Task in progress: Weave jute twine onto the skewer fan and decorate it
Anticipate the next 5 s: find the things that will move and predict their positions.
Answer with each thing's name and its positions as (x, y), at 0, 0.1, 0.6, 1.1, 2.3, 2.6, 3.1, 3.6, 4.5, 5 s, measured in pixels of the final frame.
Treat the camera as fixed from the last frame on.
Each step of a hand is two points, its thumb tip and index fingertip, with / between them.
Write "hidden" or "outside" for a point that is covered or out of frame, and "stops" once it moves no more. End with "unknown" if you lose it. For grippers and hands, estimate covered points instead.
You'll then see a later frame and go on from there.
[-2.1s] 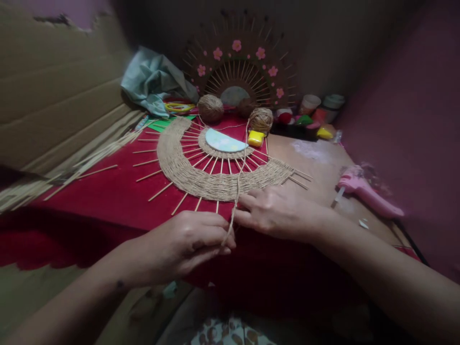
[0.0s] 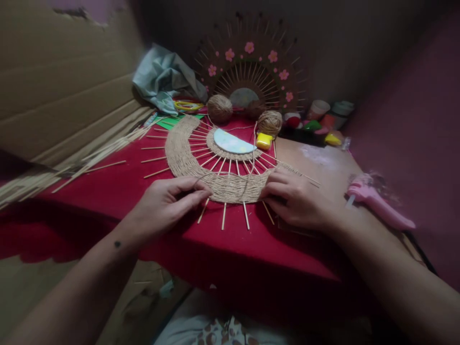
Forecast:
woven jute and skewer fan: (231, 166) (230, 166) (225, 167) (225, 167) (224, 167) (223, 167) (217, 165) (220, 165) (223, 167) (221, 169)
jute twine strand: (204, 178) (204, 178) (189, 200) (187, 212) (184, 187) (180, 182) (163, 175) (166, 174) (167, 180) (163, 184)
left hand: (211, 195)/(209, 198) (204, 189)/(201, 193) (186, 199)/(187, 203) (182, 226)/(183, 233) (177, 188)/(176, 194) (175, 184)/(174, 188) (164, 181)/(159, 188) (161, 185)/(159, 182) (165, 187)/(166, 181) (159, 195)/(164, 185)
right hand: (268, 198)/(262, 202) (262, 202)/(256, 207) (226, 202)/(221, 211) (207, 211)/(210, 211) (220, 207)/(219, 214) (221, 203)/(215, 209) (201, 191)/(199, 199) (180, 189)/(185, 191) (193, 178)/(193, 186) (193, 178)/(196, 185)

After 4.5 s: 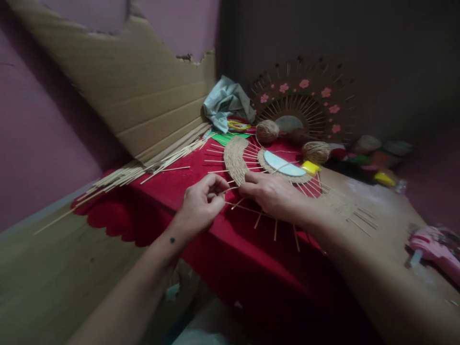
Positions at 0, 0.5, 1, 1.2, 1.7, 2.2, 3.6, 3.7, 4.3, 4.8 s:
jute twine strand: (230, 190) (230, 194) (232, 185) (238, 171) (232, 171) (234, 170) (282, 140) (285, 131) (247, 161) (219, 169)
left hand: (228, 196)/(228, 191) (226, 202)/(230, 195) (226, 190)/(231, 182) (228, 183)/(236, 172) (225, 177)/(230, 172) (225, 177)/(231, 172) (222, 182)/(230, 182) (220, 182)/(229, 181) (219, 178)/(227, 179) (212, 172)/(216, 173)
right hand: (249, 192)/(246, 199) (250, 192)/(250, 199) (247, 199)/(249, 205) (247, 201)/(249, 208) (254, 199)/(249, 206) (256, 192)/(249, 198) (346, 92)/(336, 97) (361, 58)/(355, 63) (295, 138)/(283, 131) (231, 178)/(226, 180)

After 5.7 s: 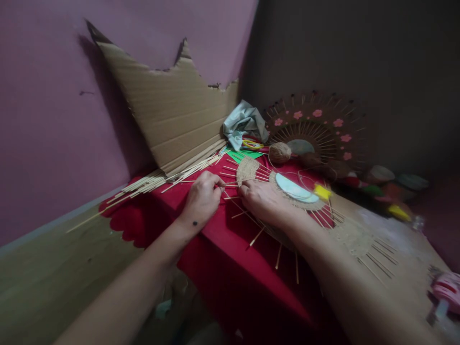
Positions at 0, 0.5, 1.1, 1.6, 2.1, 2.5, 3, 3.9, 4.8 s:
woven jute and skewer fan: (290, 211) (292, 217) (291, 213) (292, 208) (283, 216) (291, 217) (295, 220) (301, 221) (297, 227)
jute twine strand: (230, 185) (235, 189) (243, 190) (249, 188) (244, 181) (242, 192) (235, 195) (233, 185) (235, 192)
left hand: (219, 187)/(224, 189) (229, 192)/(232, 193) (230, 195)/(236, 198) (235, 204)/(241, 208) (237, 196)/(237, 198) (235, 198)/(235, 200) (233, 199)/(234, 201) (224, 195)/(222, 199) (232, 194)/(233, 194)
right hand: (242, 193)/(242, 197) (248, 202)/(247, 206) (262, 189)/(265, 180) (266, 187)/(262, 164) (262, 196)/(252, 173) (275, 201)/(260, 179) (241, 209)/(238, 210) (250, 201)/(247, 202) (247, 225)/(245, 226)

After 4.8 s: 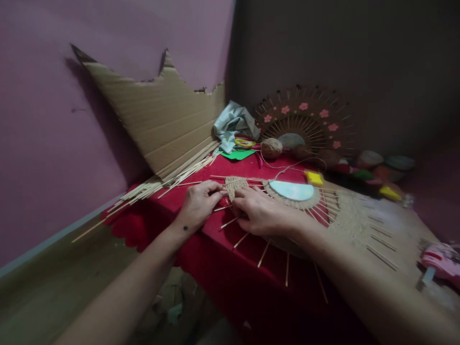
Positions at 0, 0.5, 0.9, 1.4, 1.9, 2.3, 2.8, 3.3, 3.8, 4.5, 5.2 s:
woven jute and skewer fan: (289, 216) (288, 218) (289, 218) (288, 217) (289, 214) (291, 220) (291, 225) stops
jute twine strand: (229, 190) (228, 185) (227, 184) (219, 180) (216, 181) (222, 182) (228, 183) (226, 180) stops
left hand: (226, 191)/(228, 192) (223, 190)/(226, 191) (221, 189)/(223, 190) (213, 185)/(215, 186) (209, 186)/(214, 185) (218, 187)/(219, 188) stops
right hand: (243, 219)/(241, 220) (254, 228)/(248, 233) (234, 202)/(228, 204) (234, 199)/(233, 198) (238, 195)/(236, 195) (236, 205)/(234, 205) (240, 217)/(235, 218) (236, 198)/(230, 201) (226, 196)/(225, 196) (227, 195)/(224, 199) (232, 198)/(221, 200)

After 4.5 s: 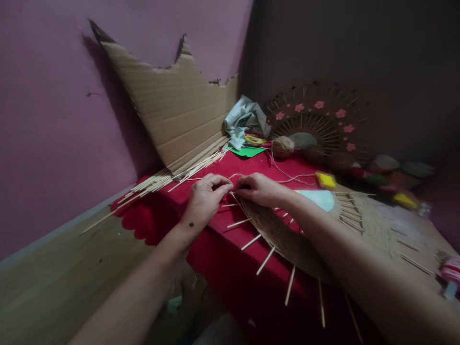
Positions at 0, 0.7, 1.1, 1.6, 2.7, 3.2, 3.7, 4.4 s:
left hand: (231, 185)/(232, 185) (232, 186)/(232, 186) (225, 181)/(225, 184) (219, 181)/(219, 184) (240, 181)/(239, 181) (242, 182)/(239, 181) (233, 177)/(233, 180) (223, 176)/(226, 178)
right hand: (238, 193)/(234, 196) (243, 196)/(231, 197) (241, 195)/(235, 198) (242, 192)/(239, 195) (243, 195)/(239, 189) (243, 196)/(241, 184) (244, 196)/(241, 184) (249, 190)/(246, 179)

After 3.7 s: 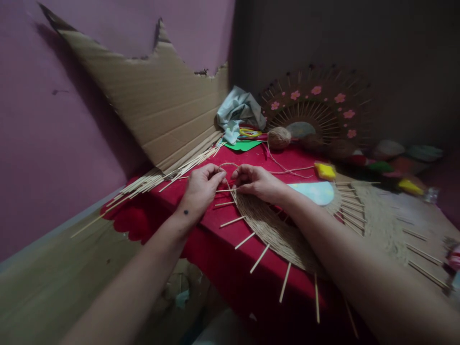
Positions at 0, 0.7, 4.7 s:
woven jute and skewer fan: (308, 222) (309, 220) (305, 208)
left hand: (226, 173)/(226, 177) (216, 173)/(218, 175) (219, 176)/(221, 176)
right hand: (238, 192)/(234, 180) (243, 186)/(239, 174) (277, 217)/(262, 213)

